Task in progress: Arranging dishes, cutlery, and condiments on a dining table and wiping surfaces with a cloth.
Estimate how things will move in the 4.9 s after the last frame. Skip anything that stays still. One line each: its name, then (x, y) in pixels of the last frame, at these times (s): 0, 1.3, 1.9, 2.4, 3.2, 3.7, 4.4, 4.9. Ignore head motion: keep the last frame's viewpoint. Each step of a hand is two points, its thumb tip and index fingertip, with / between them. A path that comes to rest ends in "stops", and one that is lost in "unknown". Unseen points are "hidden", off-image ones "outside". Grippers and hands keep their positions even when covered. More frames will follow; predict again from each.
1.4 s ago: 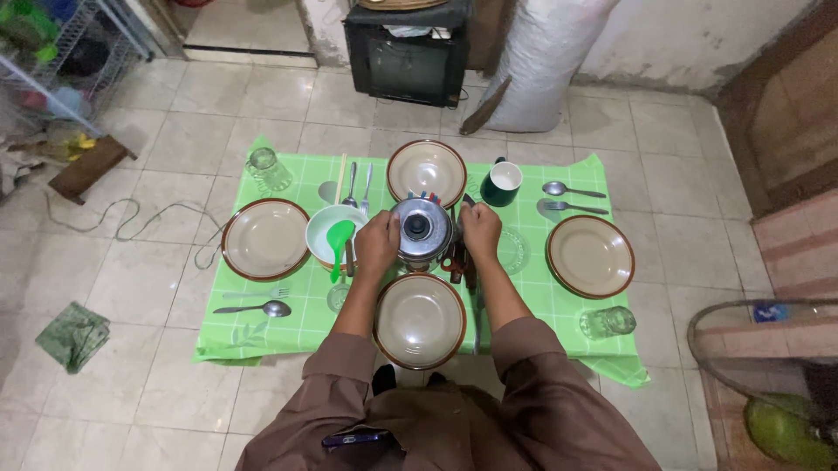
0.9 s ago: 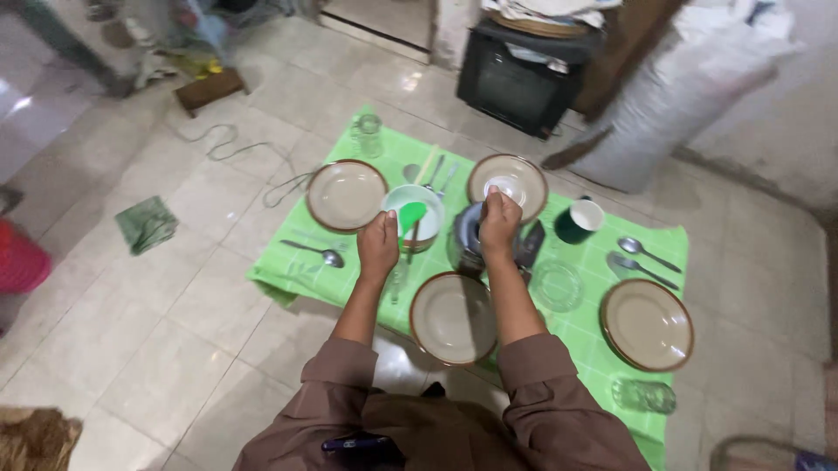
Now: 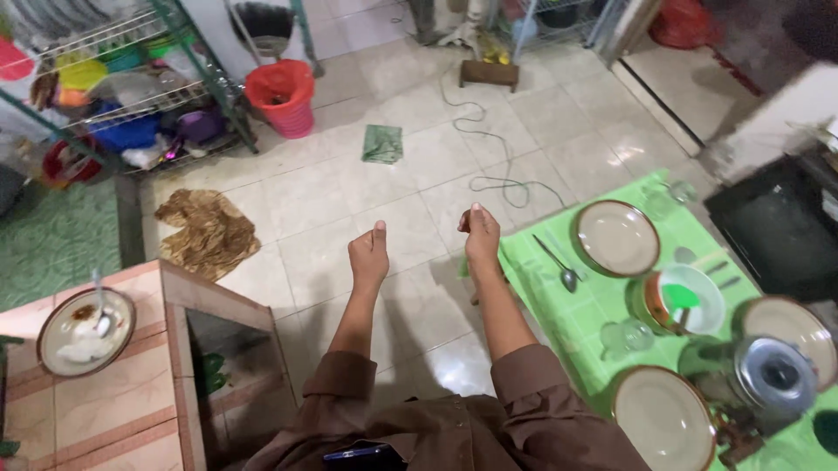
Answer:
left hand: (381, 221)/(374, 252) (266, 95)/(271, 99) (232, 22)/(241, 33) outside outside outside outside outside
right hand: (475, 203)/(465, 221) (319, 76)/(315, 80) (293, 16)/(292, 16) outside outside outside outside outside

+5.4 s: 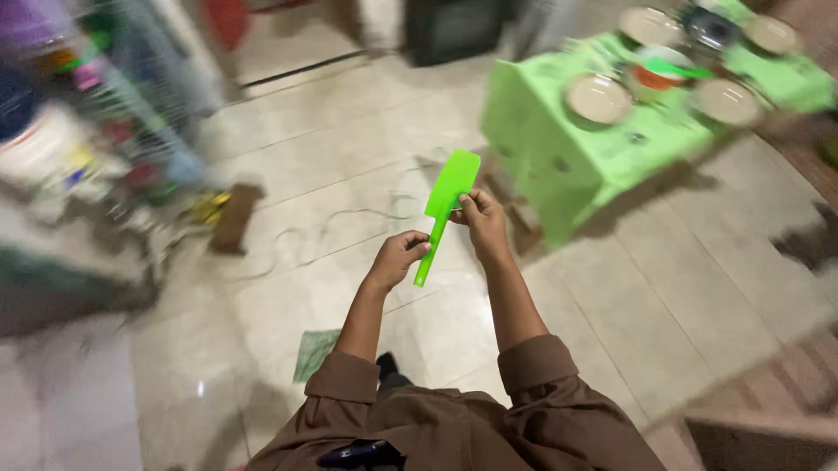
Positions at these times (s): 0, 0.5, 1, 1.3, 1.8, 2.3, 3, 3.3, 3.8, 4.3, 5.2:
green plastic spatula: (445, 209) (643, 187) (789, 177) outside outside (786, 36) (687, 53) (671, 58) (665, 56) (703, 23) (703, 23)
left hand: (430, 246)/(434, 242) (597, 216)/(600, 217) (728, 204)/(728, 207) (798, 173)/(796, 176) (799, 100)/(795, 106) (764, 46)/(761, 52) (696, 44)/(694, 47) (687, 43)/(685, 47) (686, 41)/(685, 44) (673, 40)/(677, 51) (735, 162)/(731, 156)
right hand: (462, 195)/(454, 195) (633, 202)/(630, 199) (762, 197)/(760, 195) outside/(836, 167) outside (776, 53)/(770, 54) (683, 62)/(680, 65) (670, 65)/(668, 67) (669, 62)/(668, 65) outside/(703, 4) (700, 78)/(699, 89)

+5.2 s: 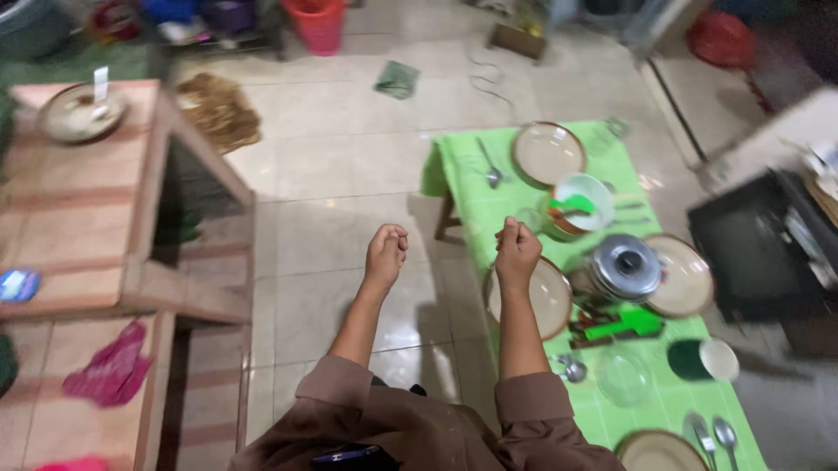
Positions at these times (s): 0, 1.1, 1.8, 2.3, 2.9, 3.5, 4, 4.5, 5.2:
left hand: (394, 232)/(405, 235) (47, 296)/(57, 300) (1, 264)/(1, 269) outside outside outside outside outside outside
right hand: (511, 220)/(502, 231) (110, 200)/(113, 205) (36, 186)/(26, 177) outside outside outside outside outside outside

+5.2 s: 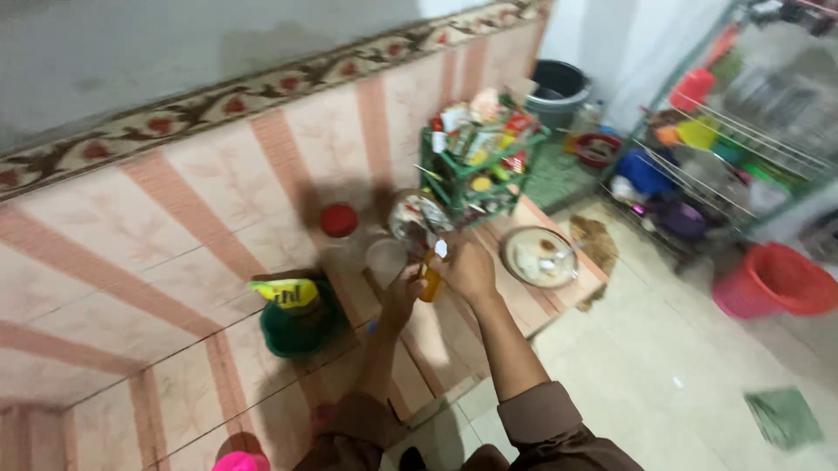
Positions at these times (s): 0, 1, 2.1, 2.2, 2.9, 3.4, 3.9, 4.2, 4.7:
amber bottle with white cap: (433, 273) outside outside outside hidden hidden hidden hidden hidden
left hand: (424, 280)/(427, 266) outside outside outside unknown
right hand: (435, 257)/(441, 243) outside outside outside unknown

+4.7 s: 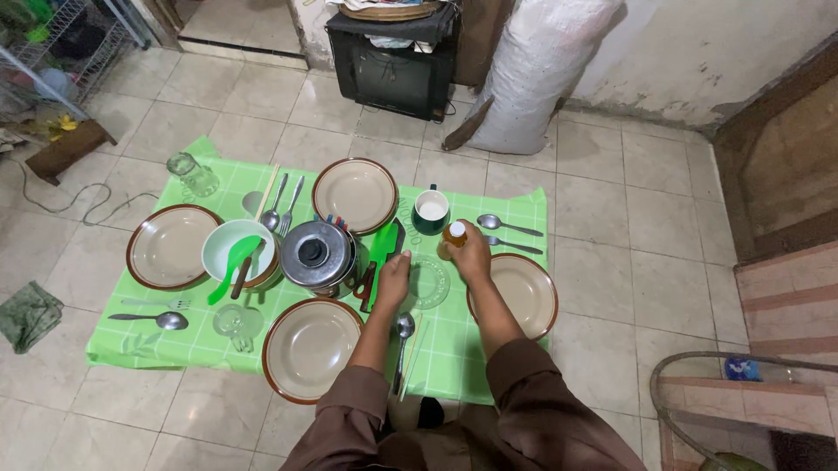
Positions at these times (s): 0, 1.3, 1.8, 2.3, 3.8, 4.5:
amber bottle with white cap: (453, 239) (441, 226) stops
left hand: (407, 251)/(411, 267) (389, 253)/(392, 268) (318, 294)/(329, 302) outside outside outside
right hand: (445, 244)/(458, 220) (473, 216)/(473, 230) (447, 205)/(447, 229) (231, 342)/(237, 352) outside outside

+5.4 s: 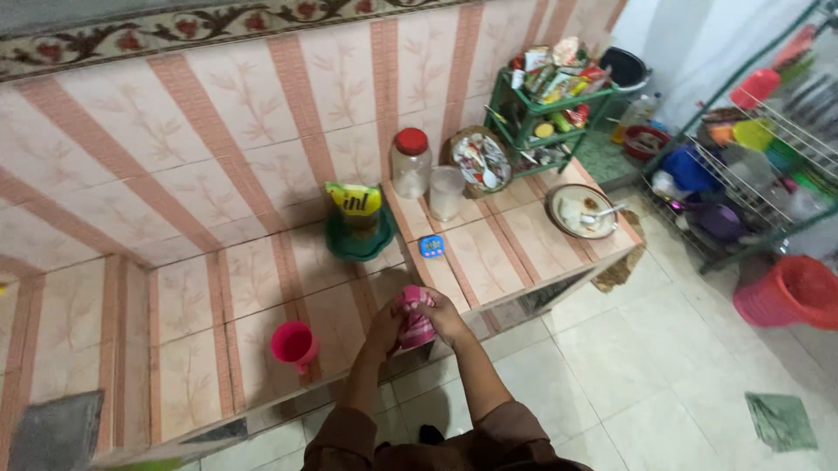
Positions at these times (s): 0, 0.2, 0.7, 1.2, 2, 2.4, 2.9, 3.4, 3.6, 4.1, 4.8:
pink checkered cloth: (415, 318) (430, 319) (494, 353) outside outside outside outside outside outside outside outside
left hand: (406, 303)/(407, 296) (421, 303)/(424, 301) (496, 339)/(506, 331) outside outside outside outside outside outside outside outside
right hand: (414, 300)/(412, 292) (437, 304)/(440, 306) (536, 382)/(532, 369) outside outside outside outside outside outside outside outside

